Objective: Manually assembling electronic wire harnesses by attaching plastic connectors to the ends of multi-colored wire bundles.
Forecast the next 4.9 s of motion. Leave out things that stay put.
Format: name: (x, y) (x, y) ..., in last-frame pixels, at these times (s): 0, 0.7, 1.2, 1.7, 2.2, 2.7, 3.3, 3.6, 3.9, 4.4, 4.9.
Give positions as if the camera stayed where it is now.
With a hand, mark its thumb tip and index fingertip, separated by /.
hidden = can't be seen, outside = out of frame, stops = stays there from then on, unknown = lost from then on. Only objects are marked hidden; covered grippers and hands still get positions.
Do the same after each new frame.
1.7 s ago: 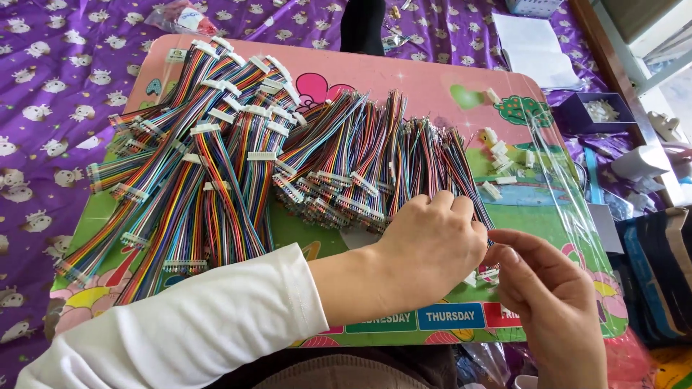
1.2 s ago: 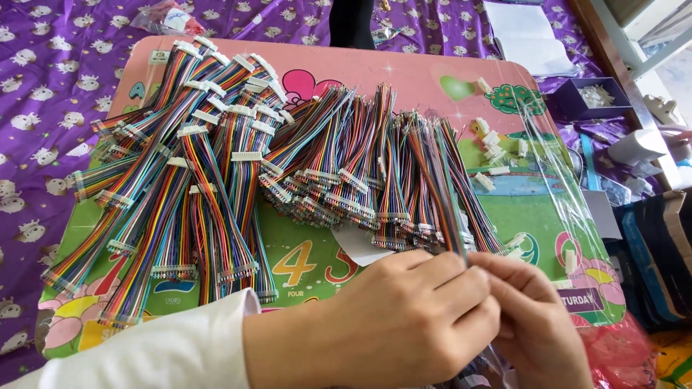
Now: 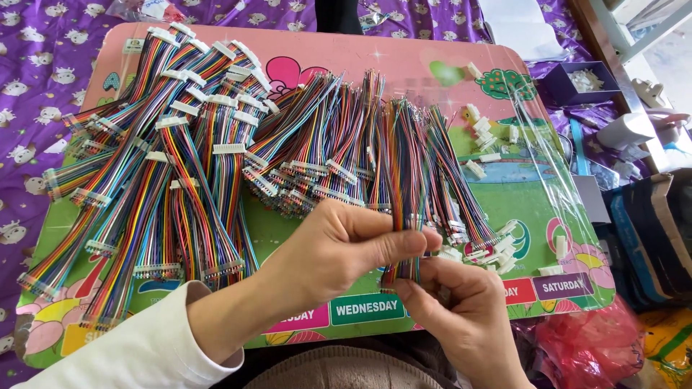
multi-colored wire bundle: (405, 205) (358, 278) (365, 309) (362, 307) (363, 308) (366, 307) (365, 309) (366, 310) (365, 310) (366, 307) (373, 310)
left hand: (421, 246)/(436, 239) (409, 251)/(432, 235) (427, 286)/(436, 296) (430, 275)/(423, 294) (429, 278)/(420, 299) (421, 279)/(434, 286) (425, 284)/(428, 299) (424, 286)/(419, 306) (425, 279)/(428, 293) (425, 276)/(429, 292) (423, 286)/(427, 302)
right hand: (394, 284)/(437, 314) (423, 289)/(410, 279) (434, 254)/(411, 253) (435, 255)/(433, 257) (429, 259)/(427, 262) (430, 260)/(419, 251) (426, 259)/(426, 267) (420, 263)/(429, 270) (423, 260)/(412, 247) (438, 248)/(412, 239) (418, 256)/(414, 262)

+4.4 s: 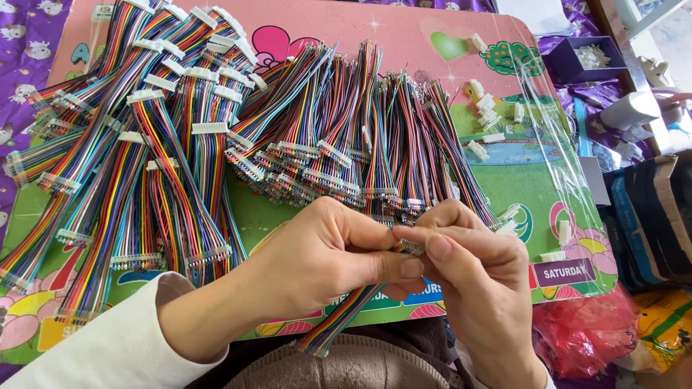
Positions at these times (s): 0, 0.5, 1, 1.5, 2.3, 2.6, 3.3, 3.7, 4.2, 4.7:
multi-colored wire bundle: (357, 299) (364, 304) (359, 299) (397, 244) (401, 295) (404, 294) (404, 294) (395, 289) (322, 300) (322, 301)
white plastic connector: hidden hidden hidden hidden hidden hidden (402, 266) (414, 269) (409, 281) (408, 285)
left hand: (420, 267)/(425, 283) (419, 279)/(423, 294) (420, 260)/(417, 290) (425, 263)/(370, 277) (402, 303)/(402, 324) (403, 298)/(403, 321) (401, 303)/(401, 324) (393, 298)/(390, 314) (390, 303)/(376, 323) (389, 301)/(376, 321)
right hand: (435, 237)/(408, 226) (414, 245)/(409, 251) (409, 240)/(403, 238) (441, 221)/(431, 228) (409, 259)/(421, 190) (404, 262)/(415, 201) (407, 293)/(398, 261) (419, 282)/(410, 250) (417, 289)/(402, 260) (416, 291)/(401, 261)

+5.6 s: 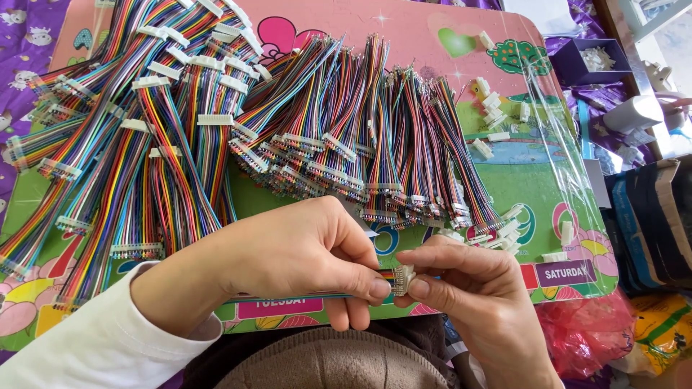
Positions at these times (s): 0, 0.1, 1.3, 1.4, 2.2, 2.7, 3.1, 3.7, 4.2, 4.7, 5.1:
multi-colored wire bundle: (319, 295) (319, 295) (319, 300) (320, 300) (381, 288) (320, 301) (385, 292) (381, 282) (386, 280) (384, 270) (393, 258)
white plastic connector: (405, 278) (404, 278) (403, 293) (403, 295) (403, 290) (404, 295) (407, 297) (403, 286) (407, 286) (398, 272) (408, 261)
left hand: (388, 296)/(374, 313) (387, 295)/(372, 314) (383, 306)/(366, 322) (383, 306)/(368, 322) (382, 299)/(375, 318) (385, 308)/(374, 323) (387, 303)/(376, 322) (385, 297)/(371, 316) (388, 291)/(364, 312) (384, 278)/(355, 303) (400, 269)/(366, 287)
right hand: (412, 287)/(402, 257) (410, 288)/(401, 260) (404, 297)/(393, 274) (404, 299)/(394, 276) (408, 295)/(395, 272) (411, 301)/(399, 274) (414, 300)/(399, 279) (406, 294)/(399, 272) (413, 289)/(404, 266) (397, 280)/(395, 257) (412, 270)/(406, 243)

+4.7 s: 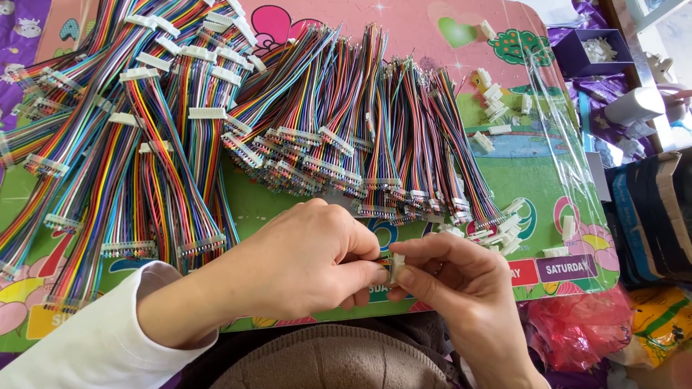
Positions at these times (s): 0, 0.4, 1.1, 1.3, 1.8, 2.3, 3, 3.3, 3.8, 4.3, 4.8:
multi-colored wire bundle: (383, 265) (392, 253) (360, 262) (365, 264) (384, 260) (380, 263) (383, 241) (397, 247) (385, 251) (394, 253) (393, 254)
white plastic connector: (397, 267) (407, 256) (412, 255) (411, 257) (407, 256) (408, 258) (420, 248) (421, 247) (419, 249) (415, 250) (414, 250)
left hand: (382, 273)/(353, 299) (399, 264)/(364, 282) (398, 228)/(397, 246) (395, 240)/(389, 256) (397, 242)/(385, 251) (400, 248)/(396, 254) (410, 239)/(403, 226) (403, 222)/(380, 232) (386, 225)/(379, 230) (394, 227)/(381, 235) (395, 229)/(382, 237)
right hand: (395, 276)/(394, 252) (411, 265)/(406, 238) (417, 259)/(417, 224) (417, 262)/(412, 236) (412, 263)/(413, 241) (413, 263)/(414, 241) (427, 253)/(422, 232) (428, 249)/(424, 229) (427, 253)/(424, 233) (424, 253)/(419, 233) (422, 253)/(417, 233)

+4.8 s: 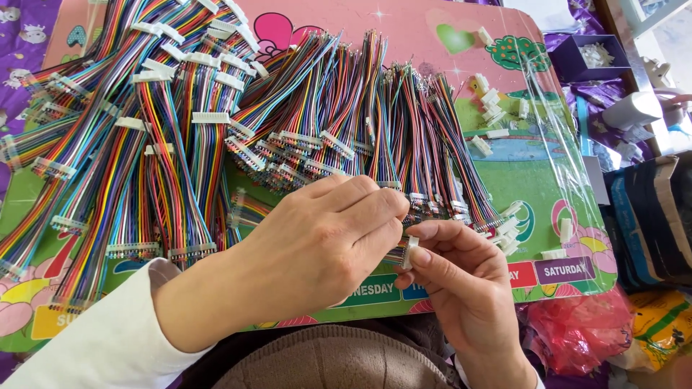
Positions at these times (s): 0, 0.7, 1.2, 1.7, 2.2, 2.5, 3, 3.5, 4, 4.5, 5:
multi-colored wire bundle: (389, 255) (249, 221) (254, 220) (262, 224) (235, 236) (233, 242) (370, 248) (258, 242) (366, 251) (242, 253) (179, 165)
white plastic connector: (410, 252) (403, 255) (400, 252) (402, 250) (403, 257) (400, 258) (408, 249) (405, 251) (402, 254) (399, 250) (210, 73)
left hand: (390, 231)/(378, 239) (386, 250)/(372, 247) (393, 248)/(374, 253) (390, 249)/(372, 256) (391, 247)/(370, 255) (385, 244)/(357, 251) (393, 262)/(359, 256) (393, 260)/(372, 261) (390, 258)/(362, 262) (392, 259)/(366, 263) (234, 97)/(218, 28)
right hand: (418, 255)/(413, 235) (410, 260)/(410, 241) (403, 257)/(404, 239) (408, 252)/(407, 235) (410, 260)/(406, 239) (408, 260)/(401, 240) (415, 254)/(415, 235) (416, 256)/(415, 232) (412, 256)/(408, 236) (408, 256)/(405, 236) (498, 262)/(506, 245)

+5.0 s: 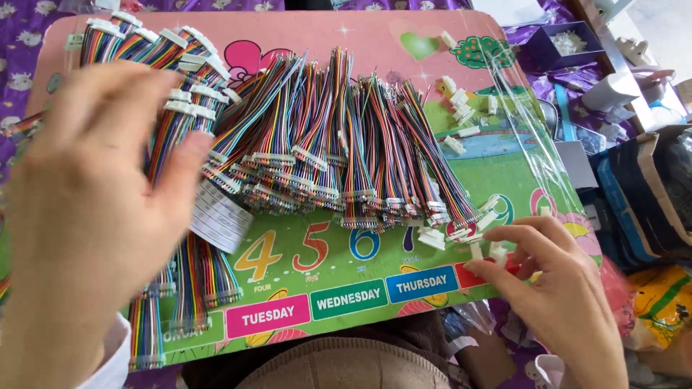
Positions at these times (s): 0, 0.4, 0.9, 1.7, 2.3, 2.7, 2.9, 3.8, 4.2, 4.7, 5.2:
multi-colored wire bundle: (437, 157) (437, 157) (432, 161) (351, 158) (371, 157) (355, 173) (356, 165) (334, 302) (331, 308) (328, 305) (325, 306)
white plastic connector: (476, 251) hidden hidden hidden (400, 265) (398, 277) (402, 276) hidden hidden hidden hidden
left hand: (195, 137)/(173, 78) (368, 239)/(357, 218) (396, 277)/(379, 273) (379, 227)/(399, 236) (383, 244)/(404, 226) (374, 230)/(376, 245) (386, 246)/(399, 250) (391, 265)/(401, 277) (388, 273)/(400, 279) (392, 272)/(398, 283) (394, 263)/(396, 284)
right hand: (475, 263)/(481, 246) (480, 256)/(480, 254) (449, 222)/(472, 209) (393, 249)/(380, 212) (367, 254)/(394, 289) (363, 269)/(357, 279) (369, 261)/(391, 289) (391, 239)/(378, 234) (385, 239)/(370, 245) (400, 237)/(378, 244) (383, 241)/(377, 248)

